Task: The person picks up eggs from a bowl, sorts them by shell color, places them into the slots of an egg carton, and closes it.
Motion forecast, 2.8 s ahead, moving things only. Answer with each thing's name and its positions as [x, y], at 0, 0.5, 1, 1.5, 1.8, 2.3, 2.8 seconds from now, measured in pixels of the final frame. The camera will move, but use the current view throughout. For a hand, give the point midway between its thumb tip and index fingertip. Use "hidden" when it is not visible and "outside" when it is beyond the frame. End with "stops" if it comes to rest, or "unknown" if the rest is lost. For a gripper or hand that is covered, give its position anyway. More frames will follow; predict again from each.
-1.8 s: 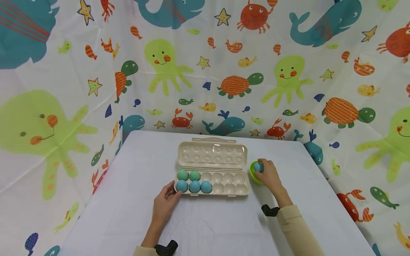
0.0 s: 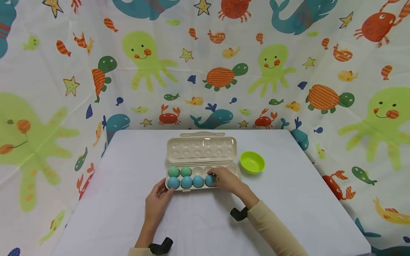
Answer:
left hand: [165, 185] [165, 184] [166, 184] [164, 185] [164, 184] [160, 174] [175, 142]
right hand: [206, 181] [208, 170] [215, 132] [216, 132] [215, 135] [217, 139] [220, 145]

